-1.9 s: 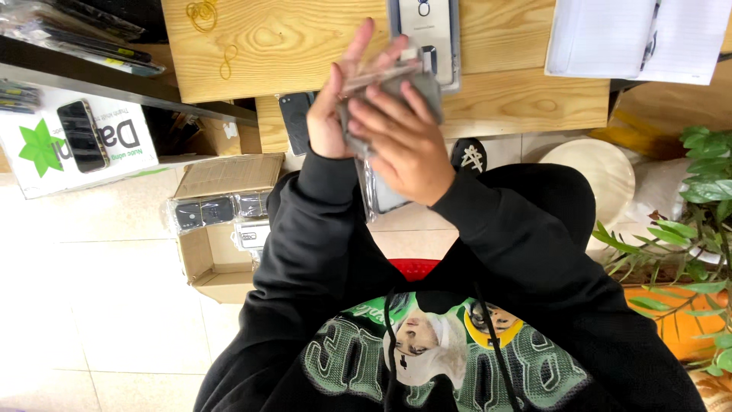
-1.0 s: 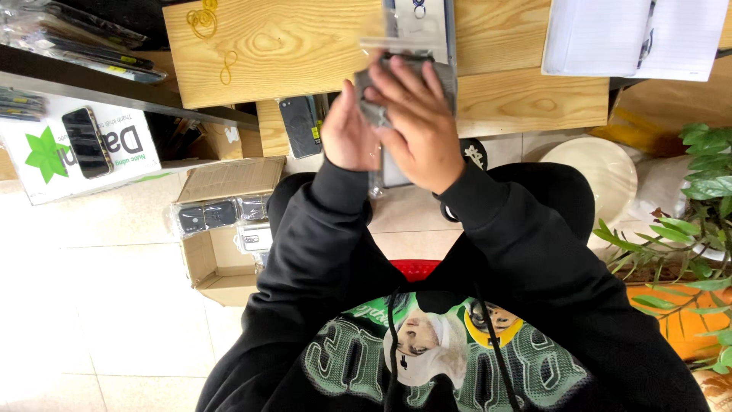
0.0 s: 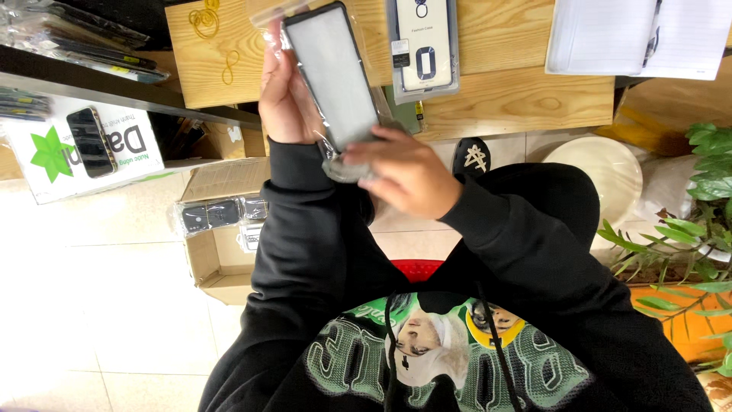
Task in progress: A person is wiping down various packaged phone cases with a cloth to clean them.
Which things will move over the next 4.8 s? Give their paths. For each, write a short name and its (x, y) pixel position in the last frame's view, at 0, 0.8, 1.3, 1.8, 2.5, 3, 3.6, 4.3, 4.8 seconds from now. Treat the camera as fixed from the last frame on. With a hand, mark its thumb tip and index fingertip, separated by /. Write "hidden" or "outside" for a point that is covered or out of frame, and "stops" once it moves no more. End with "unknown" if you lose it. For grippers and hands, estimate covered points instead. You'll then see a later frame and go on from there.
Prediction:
gray cleaning cloth: (361, 156) (408, 81) (379, 133) (401, 122) (469, 56) (380, 97) (446, 90) (365, 138) (393, 97)
yellow phone case in clear bag: (332, 78) (408, 104) (336, 67) (302, 58) (346, 42) (325, 31) (283, 102) (354, 64) (405, 68)
left hand: (288, 56)/(277, 19) (347, 72)/(381, 27) (310, 62)/(299, 25) (266, 57)/(255, 28) (383, 84)/(379, 83) (358, 74)/(340, 88) (264, 97)/(302, 23) (338, 73)/(368, 52) (340, 110)/(380, 42)
right hand: (360, 178)/(345, 160) (382, 106)/(372, 79) (355, 165)/(340, 156) (410, 102)/(403, 107) (487, 43)/(476, 60) (390, 119)/(376, 98) (456, 68)/(467, 92) (352, 174)/(338, 155) (384, 120)/(385, 83)

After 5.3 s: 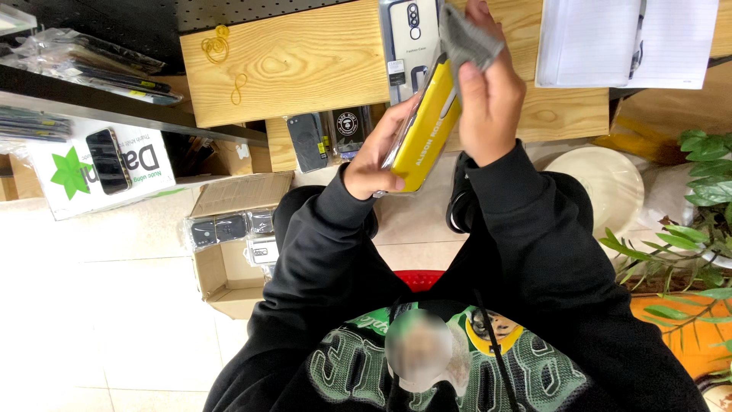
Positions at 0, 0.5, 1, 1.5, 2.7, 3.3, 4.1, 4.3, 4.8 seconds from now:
gray cleaning cloth: (467, 41) (366, 146) (414, 68) (397, 110) (506, 50) (517, 44) (524, 47) (526, 47) (424, 87)
yellow phone case in clear bag: (426, 124) (356, 74) (410, 114) (405, 159) (388, 159) (404, 100) (421, 47) stops
left hand: (400, 183)/(420, 98) (327, 115)/(325, 52) (388, 168)/(398, 84) (392, 148)/(404, 131) (360, 142)/(376, 99) (378, 83)/(357, 53) (403, 27)/(387, 10) (408, 43)/(371, 2) (417, 91)/(410, 84)
right hand: (467, 62)/(465, 26) (360, 162)/(353, 143) (409, 99)/(404, 65) (394, 119)/(386, 94) (533, 20)/(513, 17) (550, 16)/(532, 1) (558, 15)/(541, 1) (559, 16)/(541, 5) (446, 55)/(434, 63)

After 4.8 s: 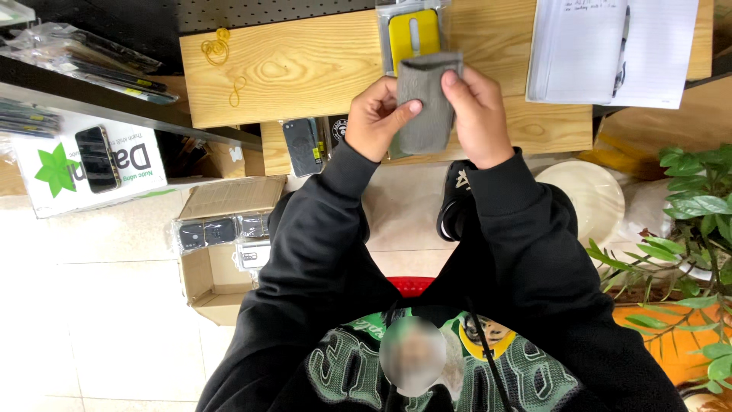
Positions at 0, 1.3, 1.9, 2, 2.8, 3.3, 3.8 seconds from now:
gray cleaning cloth: (427, 101) (509, 63) (518, 62) (510, 60) (508, 56) (525, 47) (506, 55)
green phone case in clear bag: (406, 138) (406, 138) (406, 138) (406, 138) (413, 141) (450, 208) (297, 138)
left hand: (419, 104)/(412, 98) (415, 133)/(416, 142) (416, 166)/(402, 137) (414, 176)/(405, 145) (412, 161)/(407, 166) (427, 186)/(418, 192) (275, 161)/(259, 156)
right hand: (449, 72)/(437, 78) (541, 33)/(511, 25) (513, 42)/(513, 29) (505, 45)/(506, 32) (515, 34)/(507, 32) (530, 25)/(523, 22) (511, 35)/(506, 31)

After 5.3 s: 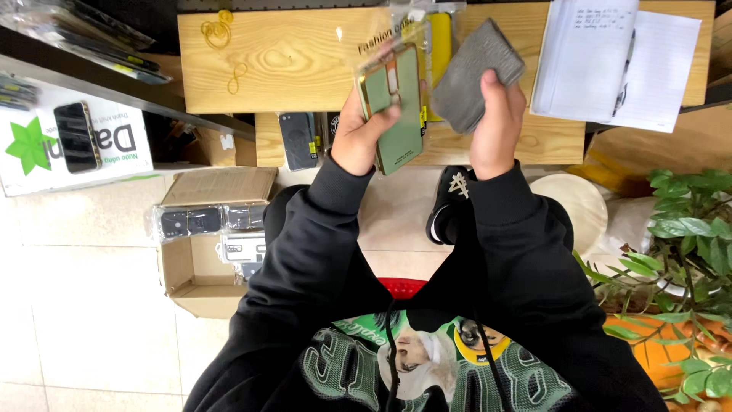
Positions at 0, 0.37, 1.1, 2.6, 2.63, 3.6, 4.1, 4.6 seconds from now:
gray cleaning cloth: (476, 76) (500, 75) (412, 126) (431, 98) (434, 96) (407, 123) (440, 95) (396, 128)
green phone case in clear bag: (395, 109) (395, 121) (376, 120) (408, 122) (410, 122) (390, 144) (402, 137) (395, 144)
left hand: (401, 108)/(398, 57) (404, 125)/(411, 86) (419, 135)/(429, 123) (426, 142)/(437, 126) (426, 143)/(438, 124) (413, 133)/(421, 112) (406, 131)/(415, 95) (383, 151)/(385, 106)
right hand: (491, 74)/(481, 62) (491, 86)/(491, 77) (414, 144)/(402, 112) (435, 106)/(421, 78) (436, 103)/(424, 74) (399, 136)/(384, 126) (448, 97)/(439, 85) (409, 129)/(401, 104)

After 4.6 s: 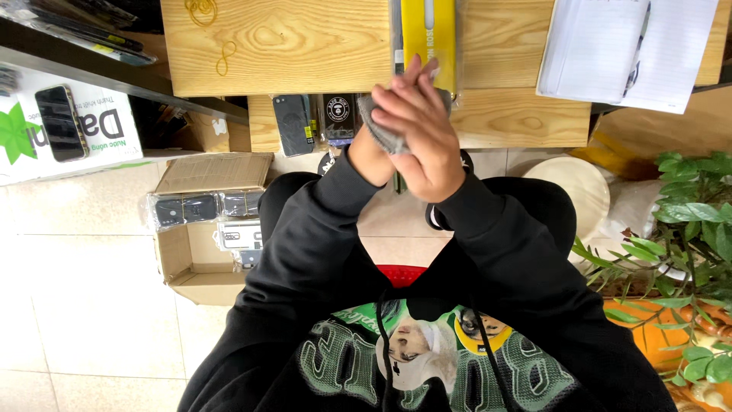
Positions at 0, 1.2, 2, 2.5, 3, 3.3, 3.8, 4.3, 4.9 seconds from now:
gray cleaning cloth: (396, 117) (475, 101) (443, 99) (433, 101) (438, 100) (445, 104) (483, 75) (430, 70) (384, 115)
green phone case in clear bag: (400, 149) (389, 126) (413, 91) (406, 89) (412, 90) (421, 92) (402, 87) (422, 118) (381, 80)
left hand: (383, 140)/(384, 93) (374, 109)/(363, 29) unknown
right hand: (410, 118)/(401, 91) (489, 71)/(461, 63) (446, 77)/(445, 80) (441, 73)/(442, 77) (442, 73)/(450, 85) (453, 74)/(448, 79) (503, 44)/(493, 57) (425, 97)/(428, 49) (373, 149)/(360, 120)

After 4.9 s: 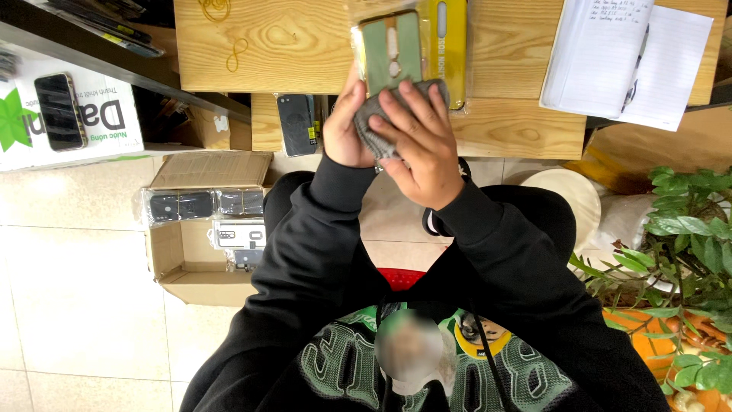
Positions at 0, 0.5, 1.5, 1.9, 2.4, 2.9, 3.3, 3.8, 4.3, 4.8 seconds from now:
gray cleaning cloth: (396, 114) (386, 139) (466, 74) (483, 81) (470, 73) (419, 117) (442, 122) (483, 69) (419, 100) (479, 59)
green phone case in clear bag: (395, 80) (349, 69) (433, 127) (438, 134) (419, 114) (370, 83) (344, 67) (435, 97) (370, 73) (419, 100)
left hand: (365, 84)/(386, 48) (329, 60)/(318, 21) (440, 126)/(439, 79) (434, 132)/(440, 83) (400, 103)/(407, 55) (343, 74)/(344, 32) (322, 60)/(312, 19) (426, 106)/(418, 58) (353, 79)/(332, 31) (408, 92)/(404, 45)
right hand: (383, 148)/(371, 118) (385, 166)/(370, 142) (460, 91)/(464, 60) (478, 95)/(479, 58) (459, 101)/(470, 58) (422, 139)/(414, 130) (452, 108)/(441, 103) (485, 66)/(472, 61) (413, 113)/(411, 126) (467, 86)/(469, 78)

